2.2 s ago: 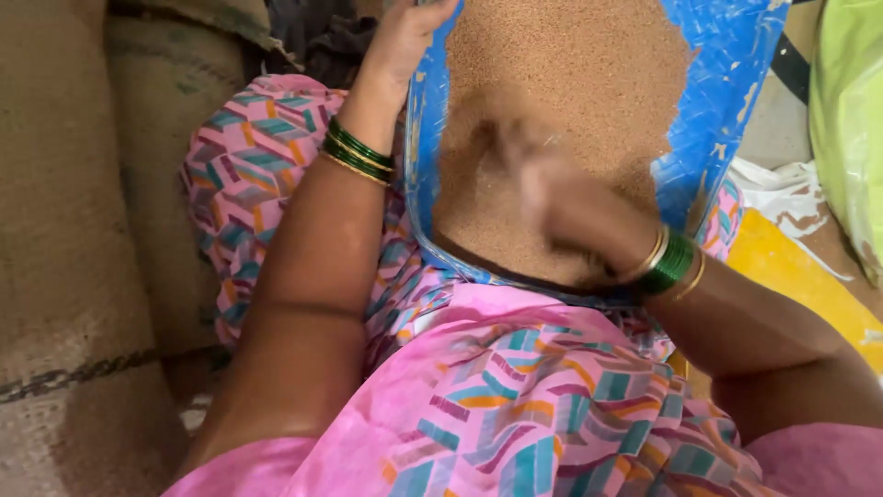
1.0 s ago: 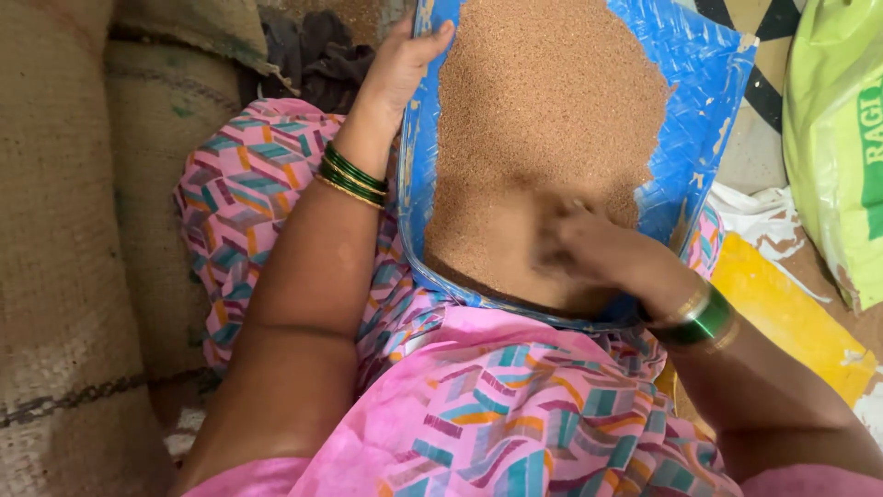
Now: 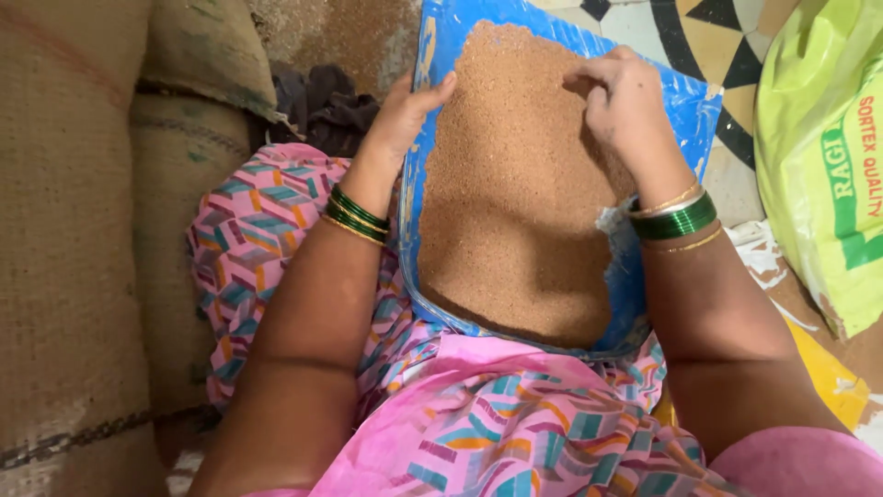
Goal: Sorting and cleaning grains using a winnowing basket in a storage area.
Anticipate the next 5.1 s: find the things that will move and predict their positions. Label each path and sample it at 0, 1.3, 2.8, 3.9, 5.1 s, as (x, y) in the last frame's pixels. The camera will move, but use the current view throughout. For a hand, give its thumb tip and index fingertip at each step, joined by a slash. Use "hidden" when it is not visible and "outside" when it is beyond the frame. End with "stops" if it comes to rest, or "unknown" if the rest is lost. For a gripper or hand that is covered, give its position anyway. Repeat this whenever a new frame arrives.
blue winnowing basket: (549, 179) (541, 183) outside (545, 94) (542, 100)
left hand: (452, 80)/(457, 62) (446, 103)/(449, 77) (454, 34)/(456, 14) (435, 93)/(437, 94) (442, 100)/(441, 106)
right hand: (602, 87)/(572, 75) (673, 162)/(748, 124) (772, 99)/(769, 80) (627, 137)/(628, 129) (623, 144)/(620, 137)

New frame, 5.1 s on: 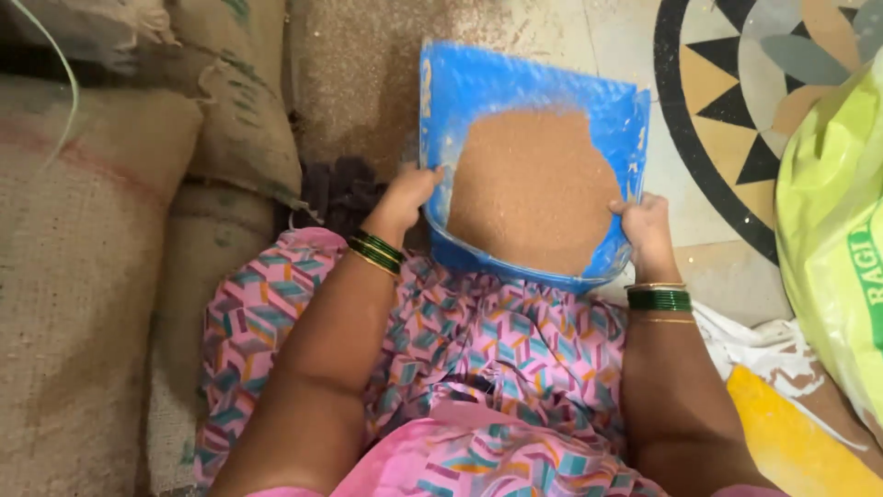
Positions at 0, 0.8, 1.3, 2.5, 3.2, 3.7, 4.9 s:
blue winnowing basket: (533, 168) (584, 107) (579, 108) (558, 125) (561, 136) (563, 140) (556, 151)
left hand: (442, 170)/(442, 175) (451, 143)/(455, 127) (456, 135)/(453, 113) (429, 159)/(433, 159) (458, 149)/(460, 141) (448, 176)/(449, 163) (462, 163)/(467, 155)
right hand: (610, 206)/(608, 200) (658, 193)/(660, 169) (651, 185)/(652, 173) (686, 176)/(654, 193) (644, 189)/(645, 182) (645, 202)/(647, 190) (639, 190)/(640, 183)

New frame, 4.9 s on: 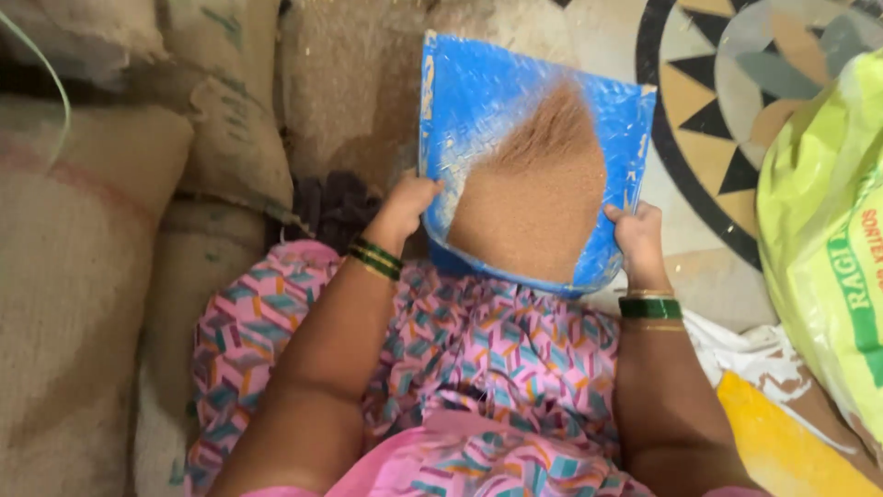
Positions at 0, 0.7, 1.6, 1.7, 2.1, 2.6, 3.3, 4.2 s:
blue winnowing basket: (533, 168) (535, 167) (553, 145) (536, 175) (574, 127) (556, 156) stops
left hand: (444, 183)/(449, 175) (444, 186)/(444, 175) (437, 202)/(437, 182) (440, 197)/(434, 186) (447, 179)/(447, 164) (455, 202)/(456, 177) (436, 210)/(435, 194) (456, 176)/(453, 152)
right hand: (612, 202)/(612, 196) (610, 211)/(609, 204) (630, 223)/(628, 227) (611, 214)/(610, 209) (647, 206)/(647, 201) (617, 217)/(618, 204) (625, 233)/(628, 229) (627, 211)/(624, 201)

